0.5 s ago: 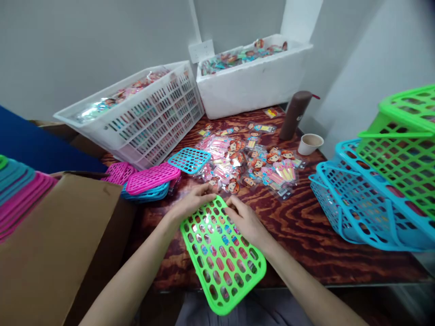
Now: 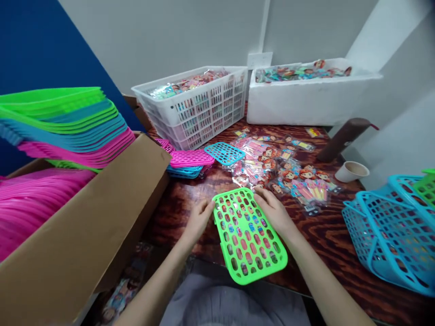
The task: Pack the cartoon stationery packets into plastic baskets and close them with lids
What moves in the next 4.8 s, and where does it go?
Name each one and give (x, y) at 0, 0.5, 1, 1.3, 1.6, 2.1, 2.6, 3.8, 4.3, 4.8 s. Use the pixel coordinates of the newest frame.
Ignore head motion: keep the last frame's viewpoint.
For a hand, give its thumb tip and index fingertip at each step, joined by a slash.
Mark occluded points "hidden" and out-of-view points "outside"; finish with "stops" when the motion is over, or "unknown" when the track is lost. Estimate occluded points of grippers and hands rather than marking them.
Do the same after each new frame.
filled green basket with lid: (248, 234) (247, 231) (248, 236) (248, 234) (253, 239) (254, 238) (257, 231) (261, 223) stops
left hand: (216, 199)/(208, 211) (216, 201)/(209, 213) (228, 211)/(218, 210) (232, 209)/(226, 206) (232, 211)/(225, 211) (225, 212)/(220, 210) (240, 243)/(234, 251) (232, 194)/(226, 199) (236, 194)/(231, 202) (243, 191)/(246, 192)
right hand: (254, 196)/(251, 192) (245, 192)/(247, 198) (214, 199)/(217, 198) (221, 195)/(225, 192) (216, 199)/(224, 197) (220, 191)/(225, 192) (261, 200)/(262, 193) (301, 241)/(304, 236) (299, 225)/(299, 218) (293, 215)/(293, 207)

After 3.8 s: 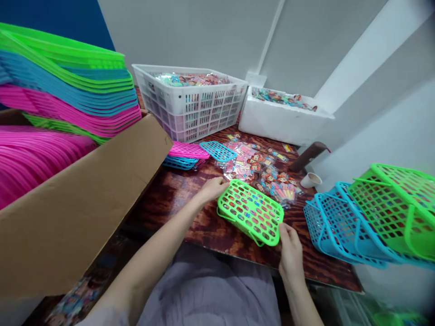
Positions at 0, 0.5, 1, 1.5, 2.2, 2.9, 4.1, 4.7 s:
filled green basket with lid: (250, 212) (251, 211) (250, 213) (251, 218) (246, 214) (254, 210) (251, 212) (276, 235)
left hand: (228, 187)/(223, 190) (232, 187)/(226, 194) (237, 185)/(239, 187) (252, 189)/(247, 195) (254, 192)/(252, 194) (231, 225)/(252, 221) (226, 196)/(223, 206) (298, 260)/(286, 279)
right hand: (281, 226)/(281, 224) (279, 214)/(278, 210) (276, 206)/(273, 202) (263, 194)/(257, 195) (253, 211)/(257, 193) (323, 224)/(312, 206) (271, 234)/(267, 216) (294, 222)/(284, 222)

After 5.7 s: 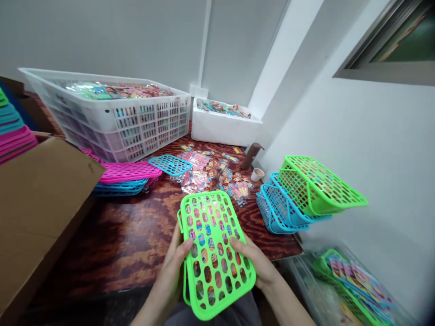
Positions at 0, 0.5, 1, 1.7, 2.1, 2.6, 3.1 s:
filled green basket with lid: (214, 251) (223, 263) (240, 252) (231, 258) (247, 263) (260, 253) (269, 248)
stack of blue and green lidded baskets: (304, 194) (304, 194) (304, 194) (304, 194) (301, 194) (292, 183) (285, 176)
left hand: (192, 236)/(184, 218) (206, 228)/(209, 230) (218, 223)/(217, 219) (226, 239)/(223, 237) (239, 242)/(235, 237) (257, 234)/(248, 230) (267, 231)/(256, 226)
right hand: (231, 242)/(222, 224) (243, 253)/(230, 234) (255, 238)/(244, 231) (264, 251)/(251, 239) (304, 225)/(299, 224) (296, 205)/(292, 205) (290, 196)/(287, 197)

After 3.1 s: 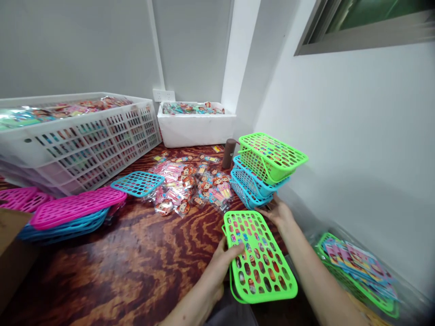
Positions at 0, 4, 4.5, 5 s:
filled green basket with lid: (258, 256) (273, 230) stops
stack of blue and green lidded baskets: (264, 170) (254, 170) stops

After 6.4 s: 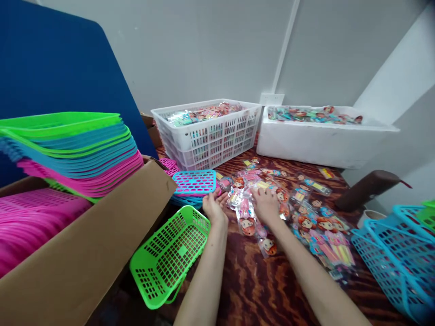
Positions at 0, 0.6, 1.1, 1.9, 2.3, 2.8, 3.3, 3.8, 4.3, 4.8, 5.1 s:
pink cartoon stationery packet: (264, 241) (256, 259) (252, 291) outside stops
pink and blue cartoon stationery packet: hidden hidden (251, 262) (259, 280) (250, 272) (261, 281) (245, 310) outside outside outside outside
pink cartoon stationery packet: hidden hidden (225, 259) (225, 259) (225, 259) (225, 259) (225, 259) (228, 252) (246, 286) (247, 318) (245, 325)
left hand: (212, 192)/(213, 192) (238, 259)/(245, 253) (236, 297)/(242, 299) (236, 313)/(236, 317) (231, 317)/(241, 311) outside outside outside/(235, 313) (219, 319)/(236, 315) (225, 321)/(235, 319) (222, 322)/(233, 311)
right hand: (253, 200)/(250, 191) (259, 253)/(254, 235) (262, 281)/(264, 290) (288, 276)/(285, 277) (252, 286)/(248, 288) (247, 312)/outside (258, 318)/(255, 319) (223, 246)/(234, 235) (249, 290)/(251, 245) (237, 291)/(232, 279) (231, 226)/(222, 218)

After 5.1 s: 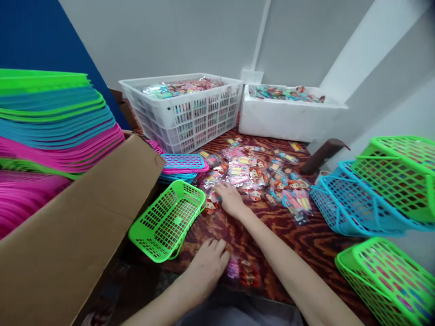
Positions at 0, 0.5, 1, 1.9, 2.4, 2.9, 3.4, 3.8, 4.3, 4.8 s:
pastel cartoon stationery packet: (213, 198) (245, 206) (245, 202) (232, 240) (242, 259) stops
yellow cartoon stationery packet: hidden (216, 182) (216, 182) (216, 182) (213, 185) (236, 215) (247, 222) (272, 220) (286, 219) (271, 215)
left hand: (220, 265)/(228, 256) (218, 264)/(225, 260) (219, 268)/(227, 261) (215, 257)/(221, 255) (219, 260)/(226, 256) (219, 263)/(229, 249) (218, 264)/(229, 254) (216, 263)/(229, 251) (216, 263)/(229, 251) (219, 262)/(233, 253)
right hand: (222, 195)/(213, 190) (250, 204)/(245, 196) (242, 199)/(246, 202) (239, 245)/(232, 242) (219, 185)/(211, 182) (239, 221)/(242, 215) (254, 223)/(255, 223) (272, 220)/(272, 217) (281, 224)/(281, 222) (275, 227)/(270, 219)

